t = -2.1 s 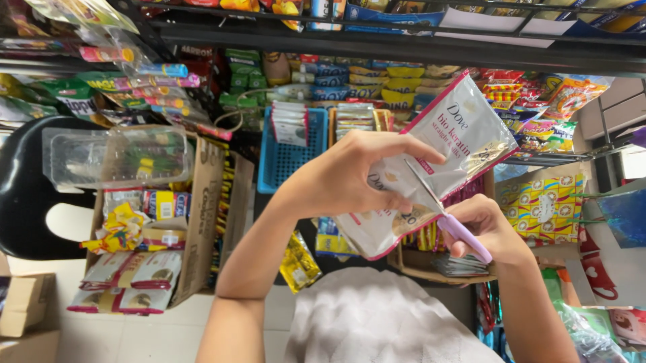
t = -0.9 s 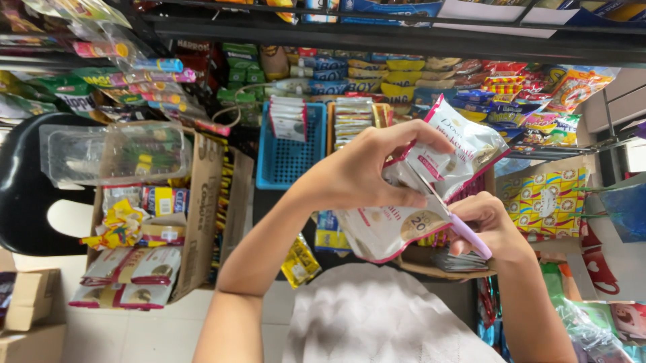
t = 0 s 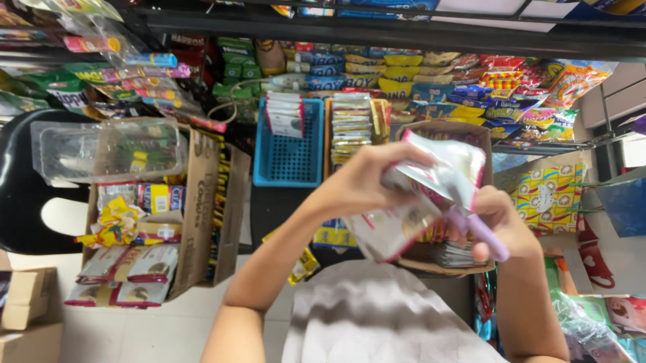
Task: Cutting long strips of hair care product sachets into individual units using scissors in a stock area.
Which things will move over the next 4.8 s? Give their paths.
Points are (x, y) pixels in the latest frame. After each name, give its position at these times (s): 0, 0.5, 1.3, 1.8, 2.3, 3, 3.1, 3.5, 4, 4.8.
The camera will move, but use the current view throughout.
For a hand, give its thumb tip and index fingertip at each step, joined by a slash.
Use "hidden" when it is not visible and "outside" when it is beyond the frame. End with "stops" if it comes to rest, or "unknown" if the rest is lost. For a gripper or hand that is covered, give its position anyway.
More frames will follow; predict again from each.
purple-handled scissors: (466, 219) (437, 143) (264, 141) (264, 129) (268, 105) (310, 143) (322, 129) (313, 156) (337, 197) (328, 214)
white and pink Dove sachet: (444, 169) (412, 188) (263, 112) (262, 112) (241, 123) stops
white and pink Dove sachet: (389, 227) (381, 228) (271, 243) (253, 235) (249, 228) (263, 177) (278, 161) (204, 111) (180, 75) (212, 105)
white and pink Dove sachet: hidden hidden hidden hidden hidden hidden (277, 208) (224, 177) (175, 173) (167, 209)
left hand: (415, 215)/(437, 174) (385, 223)/(400, 205) (276, 238)/(275, 234) (252, 231)/(253, 228) (245, 223)/(247, 220) (252, 186)/(213, 123) (258, 192)/(245, 141) (214, 144)/(210, 131) (192, 149)/(174, 91) (198, 209)/(201, 122)
right hand: (485, 257)/(461, 230) (420, 182)/(420, 171) (282, 135)/(273, 128) (281, 123)/(274, 116) (273, 118)/(274, 112) (293, 159)/(295, 147) (311, 152)/(314, 150) (304, 179)/(308, 172) (341, 238)/(348, 230) (334, 269)/(351, 249)

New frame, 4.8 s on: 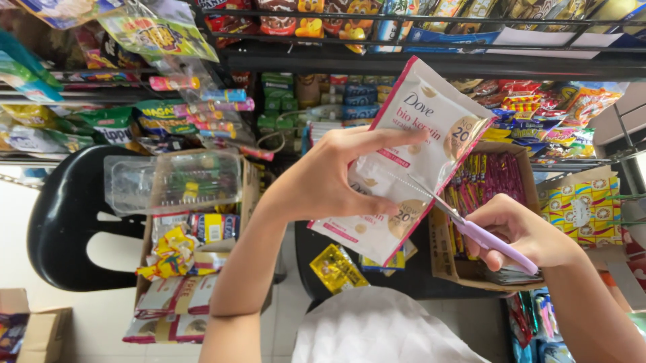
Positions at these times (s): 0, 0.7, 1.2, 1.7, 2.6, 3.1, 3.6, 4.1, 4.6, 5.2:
purple-handled scissors: (460, 221) (455, 221) (451, 221) (448, 226) (451, 235) (449, 233) (452, 240) (444, 236) (489, 183) (335, 145)
white and pink Dove sachet: (432, 121) (437, 127) (449, 135) (454, 145) (463, 156) (463, 159) (464, 174) (467, 189) (386, 188) (338, 168)
white and pink Dove sachet: (371, 214) (369, 218) (375, 225) (380, 231) (389, 239) (387, 243) (388, 256) (395, 264) (360, 235) (322, 235)
left hand: (394, 214)/(422, 135) (392, 217)/(429, 140) (399, 226)/(440, 152) (398, 232)/(443, 158) (408, 243)/(448, 172) (407, 239)/(444, 175) (413, 238)/(450, 182) (418, 252)/(451, 196) (367, 216)/(384, 185) (321, 225)/(299, 192)
right hand: (492, 269)/(479, 255) (477, 267)/(489, 257) (478, 268)/(488, 260) (469, 270)/(480, 260) (468, 277)/(454, 262) (459, 274)/(452, 259) (455, 267)/(442, 214) (458, 266)/(440, 199) (456, 214)/(452, 193) (348, 154)/(347, 151)

